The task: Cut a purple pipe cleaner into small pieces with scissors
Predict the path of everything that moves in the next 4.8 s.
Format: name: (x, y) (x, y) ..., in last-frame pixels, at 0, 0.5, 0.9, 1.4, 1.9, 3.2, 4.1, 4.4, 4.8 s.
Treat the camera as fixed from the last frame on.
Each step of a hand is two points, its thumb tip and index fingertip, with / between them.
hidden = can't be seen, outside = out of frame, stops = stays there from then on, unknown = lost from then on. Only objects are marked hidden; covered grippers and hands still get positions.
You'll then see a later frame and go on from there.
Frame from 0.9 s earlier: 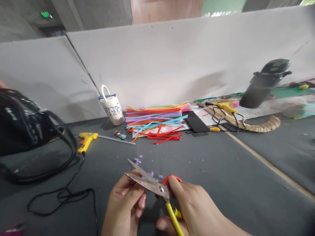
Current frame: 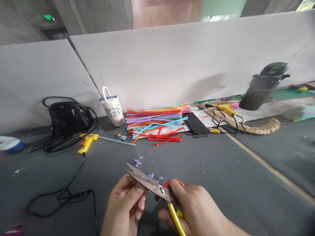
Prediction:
scissors with yellow and red handles: (164, 193) (175, 170) (172, 175) (173, 176) (164, 188) (162, 190) (162, 190) (162, 190) (168, 185)
small purple pipe cleaner piece: hidden (163, 186) (165, 190) (150, 179) hidden hidden hidden hidden (141, 176)
left hand: (146, 182)/(144, 184) (166, 189)/(168, 199) (166, 190)/(165, 192) (152, 182)/(148, 184) (146, 180)/(144, 184) (144, 182)/(140, 181) (145, 180)/(144, 186) (144, 180)/(142, 187) (143, 179)/(140, 184)
right hand: (157, 212)/(173, 205) (165, 186)/(170, 190) (170, 191)/(172, 193) (164, 202)/(171, 185) (156, 217)/(168, 200) (152, 223)/(168, 201) (152, 217)/(168, 202) (153, 219)/(169, 203) (156, 208)/(172, 199)

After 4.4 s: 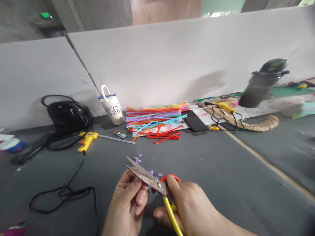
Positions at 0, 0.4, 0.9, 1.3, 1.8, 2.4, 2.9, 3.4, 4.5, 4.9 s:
scissors with yellow and red handles: (160, 186) (166, 181) (161, 184) (161, 184) (161, 185) (175, 166) (169, 169) (161, 182) (162, 178) (175, 165)
small purple pipe cleaner piece: hidden (140, 172) (140, 173) (140, 173) (139, 173) (157, 178) (158, 179) (141, 174) (142, 173) (161, 181)
left hand: (143, 176)/(141, 182) (142, 175)/(139, 180) (144, 176)/(142, 180) (144, 176)/(141, 181) (143, 175)/(141, 180) (158, 180)/(154, 183) (159, 181)/(155, 183) (146, 176)/(144, 176) (146, 176)/(143, 177) (162, 183)/(160, 187)
right hand: (152, 213)/(168, 198) (155, 202)/(171, 194) (155, 205)/(168, 194) (156, 204)/(167, 194) (156, 203)/(168, 195) (165, 182)/(166, 186) (163, 191)/(169, 187) (154, 204)/(166, 189) (160, 191)/(171, 191) (165, 180)/(167, 185)

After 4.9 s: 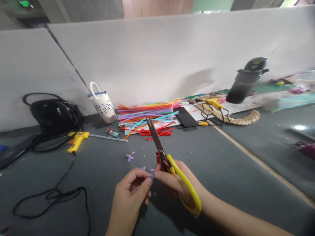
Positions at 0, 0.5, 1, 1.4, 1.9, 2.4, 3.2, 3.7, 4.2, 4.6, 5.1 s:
scissors with yellow and red handles: (165, 159) (162, 165) (153, 172) (151, 178) (151, 178) (151, 178) (158, 167) (164, 165) (164, 165) (151, 177) (152, 179)
small purple pipe cleaner piece: (152, 176) (155, 183) (134, 169) (131, 169) (131, 167) (130, 167) (136, 169) (155, 182) (153, 180) (132, 170) (131, 169)
left hand: (152, 177)/(150, 181) (158, 183)/(157, 189) (135, 172)/(132, 175) (133, 173)/(132, 178) (133, 172)/(132, 178) (133, 171)/(133, 179) (139, 172)/(137, 175) (157, 183)/(156, 191) (155, 180)/(152, 184) (134, 173)/(133, 175) (135, 174)/(132, 175)
right hand: (155, 174)/(157, 179) (157, 180)/(158, 183) (145, 200)/(156, 180) (142, 204)/(154, 185) (142, 204)/(156, 185) (142, 205)/(158, 188) (153, 182)/(161, 186) (158, 182)/(158, 182) (155, 177)/(160, 181) (142, 203)/(156, 182) (142, 208)/(158, 188)

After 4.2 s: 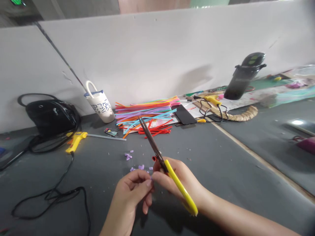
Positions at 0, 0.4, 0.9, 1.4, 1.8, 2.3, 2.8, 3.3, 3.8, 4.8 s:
scissors with yellow and red handles: (162, 163) (149, 175) (150, 177) (149, 177) (149, 177) (149, 176) (149, 176) (149, 176) (150, 177) (163, 160)
small purple pipe cleaner piece: (151, 178) (129, 169) (128, 168) (127, 166) (127, 166) (127, 166) (127, 166) (127, 166) (127, 166) (150, 177)
left hand: (153, 178)/(150, 182) (131, 171)/(130, 173) (133, 173)/(130, 173) (131, 172)/(129, 173) (132, 171)/(129, 175) (132, 172)/(131, 172) (131, 171)/(132, 172) (132, 170)/(132, 170) (132, 170)/(133, 173) (151, 180)/(151, 185)
right hand: (153, 175)/(158, 179) (140, 201)/(154, 180) (140, 206)/(156, 186) (140, 205)/(156, 185) (140, 206)/(157, 186) (140, 206)/(156, 184) (141, 206)/(157, 185) (141, 205)/(159, 187) (142, 203)/(158, 186) (153, 176)/(157, 180)

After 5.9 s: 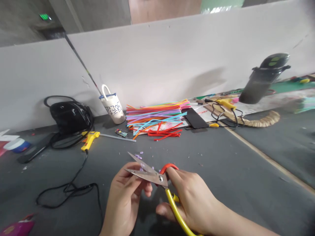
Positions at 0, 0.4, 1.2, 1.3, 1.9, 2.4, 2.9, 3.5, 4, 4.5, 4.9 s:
scissors with yellow and red handles: (162, 180) (162, 179) (161, 181) (161, 181) (172, 165) (175, 158) (177, 150) (177, 146) (177, 148) (175, 148) (172, 156)
small purple pipe cleaner piece: (141, 170) (141, 169) (141, 166) (141, 166) (150, 170) (164, 179) (162, 177) (137, 161) hidden hidden hidden
small purple pipe cleaner piece: hidden hidden hidden hidden hidden hidden hidden hidden hidden (142, 170) (161, 175)
left hand: (145, 174)/(141, 170) (143, 172)/(142, 171) (144, 172)/(144, 177) (144, 171)/(144, 176) (151, 172)/(151, 176) (166, 181)/(167, 187) (165, 179)/(164, 184) (134, 163)/(137, 168) (136, 166)/(141, 167) (139, 171)/(142, 175) (159, 176)/(157, 181)
right hand: (154, 208)/(165, 186) (154, 208)/(167, 188) (154, 208)/(168, 193) (153, 208)/(168, 193) (165, 179)/(171, 185) (166, 177)/(168, 179) (166, 169)/(171, 176) (170, 160)/(177, 166) (172, 161)/(177, 164) (169, 162)/(175, 166) (167, 174)/(167, 175)

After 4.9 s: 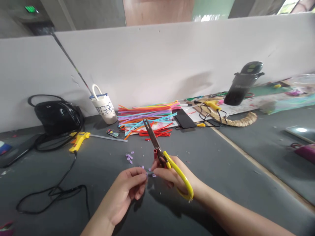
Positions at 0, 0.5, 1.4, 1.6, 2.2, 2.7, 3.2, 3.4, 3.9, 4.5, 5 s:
scissors with yellow and red handles: (160, 154) (160, 162) (152, 177) (151, 178) (151, 179) (150, 179) (151, 178) (155, 172) (151, 180) stops
small purple pipe cleaner piece: (149, 173) (152, 179) (125, 168) (126, 169) (127, 169) (127, 168) (126, 168) (126, 170) stops
left hand: (147, 174)/(145, 179) (154, 181)/(154, 185) (128, 170)/(126, 168) (129, 173)/(127, 172) (129, 173)/(131, 175) (132, 170)/(131, 172) (131, 171)/(131, 173) (131, 171)/(130, 173) (132, 179)/(130, 178) (131, 176)/(129, 179) (130, 176)/(131, 181)
right hand: (155, 172)/(155, 172) (155, 177)/(157, 179) (142, 205)/(156, 182) (143, 204)/(157, 184) (143, 205)/(158, 189) (143, 204)/(159, 191) (145, 200)/(159, 189) (146, 187)/(161, 184) (144, 208)/(160, 188) stops

